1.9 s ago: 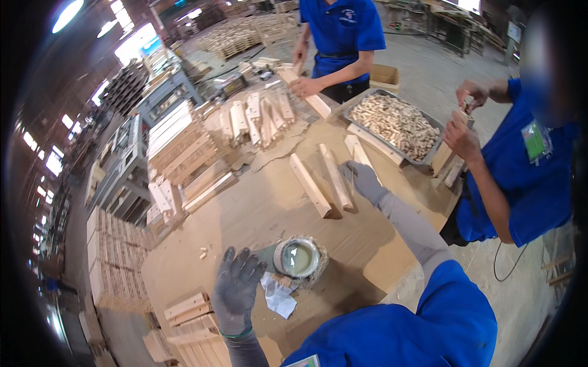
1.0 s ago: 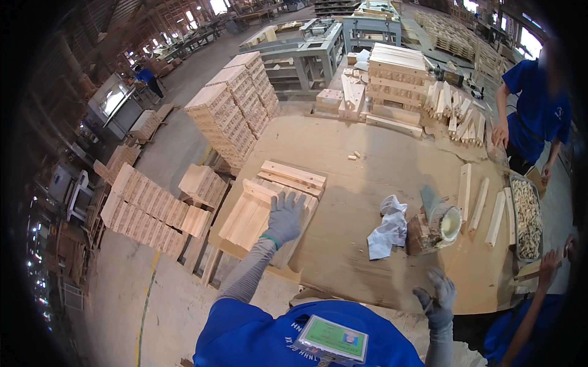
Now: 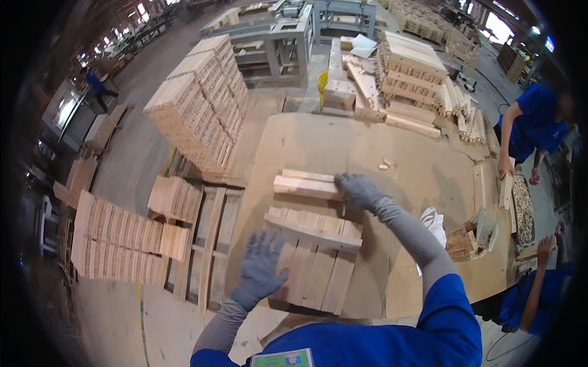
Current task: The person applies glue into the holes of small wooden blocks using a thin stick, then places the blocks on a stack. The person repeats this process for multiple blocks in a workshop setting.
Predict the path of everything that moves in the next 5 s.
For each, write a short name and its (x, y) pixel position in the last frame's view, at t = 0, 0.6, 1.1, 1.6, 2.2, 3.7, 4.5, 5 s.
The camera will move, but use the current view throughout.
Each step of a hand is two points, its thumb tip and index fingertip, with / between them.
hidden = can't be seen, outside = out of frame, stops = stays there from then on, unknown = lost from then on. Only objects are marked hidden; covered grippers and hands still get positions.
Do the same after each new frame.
bundle of three drilled wooden blocks: (311, 190) (360, 181) (383, 231) (409, 276) (425, 285) (413, 286) (429, 302) (455, 279)
thin wooden glue stick: (345, 194) (387, 209) (388, 276) (419, 284) (440, 285) (427, 294) (440, 300) (509, 276)
left hand: (287, 270)/(280, 236) (317, 226)/(321, 207) (388, 236)/(375, 206) (403, 290)/(406, 254) (412, 290)/(418, 260) (404, 290)/(402, 259) (411, 308)/(422, 273) (446, 293)/(434, 240)
right hand: (342, 203)/(341, 181) (377, 210)/(384, 185) (373, 272)/(390, 237) (390, 292)/(419, 264) (415, 291)/(436, 264) (391, 304)/(433, 264) (393, 324)/(451, 278) (507, 267)/(503, 263)

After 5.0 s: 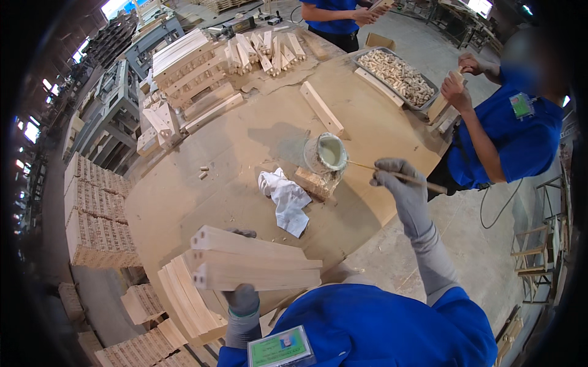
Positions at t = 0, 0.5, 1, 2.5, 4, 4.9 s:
bundle of three drilled wooden blocks: (253, 262) (262, 264) (262, 245) (322, 229) (317, 226) (311, 225)
thin wooden glue stick: (397, 175) (367, 146) (376, 170) (356, 130) (352, 137) (370, 133)
left hand: (250, 283)/(222, 233) (266, 285)/(210, 239) (301, 265)/(256, 222) (343, 256)/(304, 201) (339, 256)/(295, 199) (333, 252)/(301, 197)
right hand: (380, 171)/(377, 167) (353, 149)/(355, 147) (369, 175)/(371, 169) (340, 160)/(344, 156) (341, 145)/(341, 149) (363, 137)/(361, 133)

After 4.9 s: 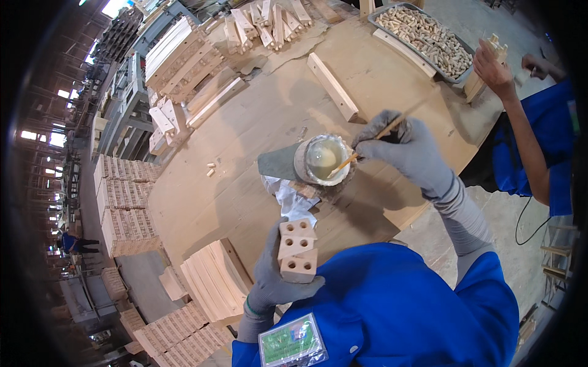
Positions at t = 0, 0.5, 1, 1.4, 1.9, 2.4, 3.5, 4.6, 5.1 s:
bundle of three drilled wooden blocks: (298, 250) (287, 243) (306, 249) (310, 253) (310, 250) (312, 249) (307, 239) (305, 234) (306, 240)
thin wooden glue stick: (372, 142) (374, 184) (351, 154) (350, 155) (345, 175) (341, 167) (390, 138) (366, 181) (346, 185)
left hand: (322, 278)/(287, 219) (314, 273)/(282, 219) (324, 281)/(291, 218) (328, 283)/(296, 220) (326, 281)/(291, 218) (326, 280)/(294, 218) (328, 266)/(294, 213) (319, 258)/(289, 209) (322, 264)/(290, 213)
right hand: (359, 149)/(360, 141) (366, 190)/(367, 180) (326, 186)/(333, 176) (321, 201)/(335, 189) (323, 204)/(327, 198) (327, 223)/(320, 202) (366, 146)/(368, 142) (362, 181)/(367, 172) (318, 232)/(325, 212)

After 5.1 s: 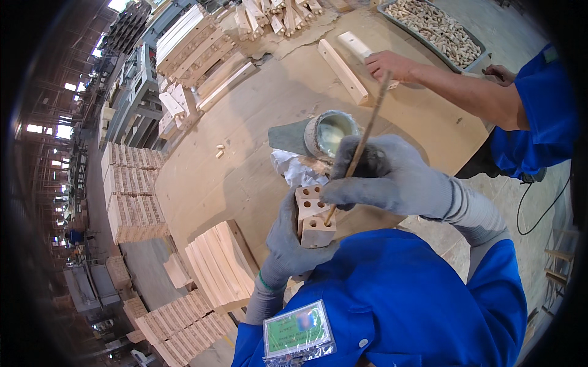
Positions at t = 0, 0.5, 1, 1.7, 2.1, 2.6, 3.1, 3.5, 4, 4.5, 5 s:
bundle of three drilled wooden blocks: (315, 217) (312, 218) (316, 219) (288, 224) (254, 229) (254, 191) (241, 215) (224, 253) (241, 232) (273, 217) (301, 218)
thin wooden glue stick: (359, 149) (360, 140) (342, 146) (341, 134) (314, 159) (287, 184) (267, 203) (406, 123) (392, 124) (398, 157) (394, 161)
left hand: (331, 242)/(300, 188) (332, 243)/(295, 189) (335, 244)/(297, 190) (308, 239)/(259, 198) (284, 241)/(278, 242) (207, 203)/(198, 176) (287, 219)/(236, 195) (250, 267)/(197, 222) (284, 249)/(239, 209) (303, 239)/(260, 199) (320, 241)/(287, 194)
right hand: (331, 193)/(338, 178) (331, 185)/(335, 174) (319, 192)/(321, 177) (317, 153)/(302, 141) (227, 173)/(228, 200) (226, 190)/(213, 146) (278, 244)/(235, 200) (387, 131)/(382, 117) (372, 129)/(378, 128) (387, 167)/(389, 156) (378, 167)/(379, 156)

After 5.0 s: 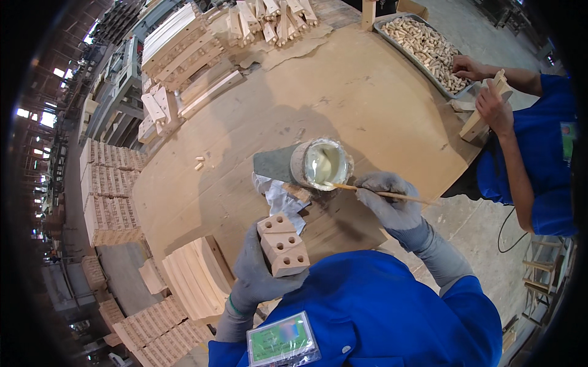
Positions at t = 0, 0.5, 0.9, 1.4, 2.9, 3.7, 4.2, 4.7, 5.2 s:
bundle of three drilled wooden blocks: (283, 246) (302, 249) (306, 259) (306, 258) (298, 250) (295, 250) (285, 243) (289, 239) (297, 237)
thin wooden glue stick: (380, 194) (373, 169) (358, 173) (359, 177) (355, 191) (354, 181) (375, 173) (381, 199) (366, 186)
left hand: (302, 268)/(270, 222) (318, 275)/(289, 222) (322, 284)/(292, 230) (322, 283)/(290, 230) (316, 278)/(284, 227) (314, 277)/(283, 227) (305, 269)/(269, 220) (309, 267)/(277, 219) (315, 264)/(282, 215)
right hand: (363, 198)/(365, 188) (343, 185)/(350, 178) (325, 210)/(333, 199) (322, 204)/(329, 198) (324, 225)/(324, 215) (332, 216)/(331, 198) (360, 178)/(362, 169) (361, 203)/(364, 193) (342, 204)/(345, 193)

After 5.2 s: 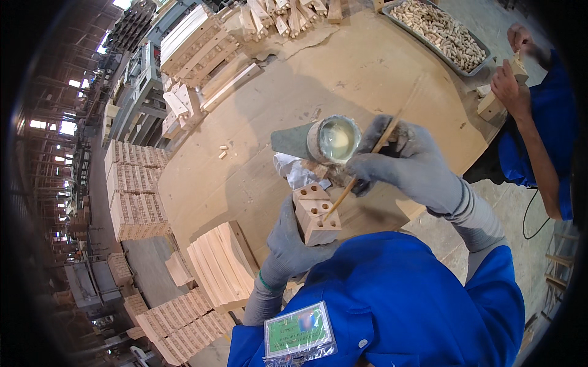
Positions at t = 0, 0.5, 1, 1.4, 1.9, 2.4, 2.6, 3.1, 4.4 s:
bundle of three drilled wooden blocks: (316, 215) (314, 219) (312, 220) (310, 219) (307, 219) (303, 217) (302, 215) (310, 217) (385, 56)
thin wooden glue stick: (375, 150) (360, 154) (361, 156) (364, 152) (391, 146) (404, 144) (390, 160) (371, 160) hidden
left hand: (334, 242)/(301, 192) (336, 249)/(303, 197) (331, 248)/(297, 197) (335, 246)/(301, 199) (328, 248)/(290, 198) (328, 244)/(288, 196) (329, 240)/(287, 193) (331, 245)/(290, 192) (206, 85)/(220, 64)
right hand: (352, 167)/(355, 159) (335, 190)/(340, 179) (346, 185)/(345, 168) (349, 190)/(346, 175) (368, 163)/(365, 150) (389, 147)/(392, 142) (398, 153)/(401, 149) (346, 193)/(351, 180) (378, 52)/(376, 58)

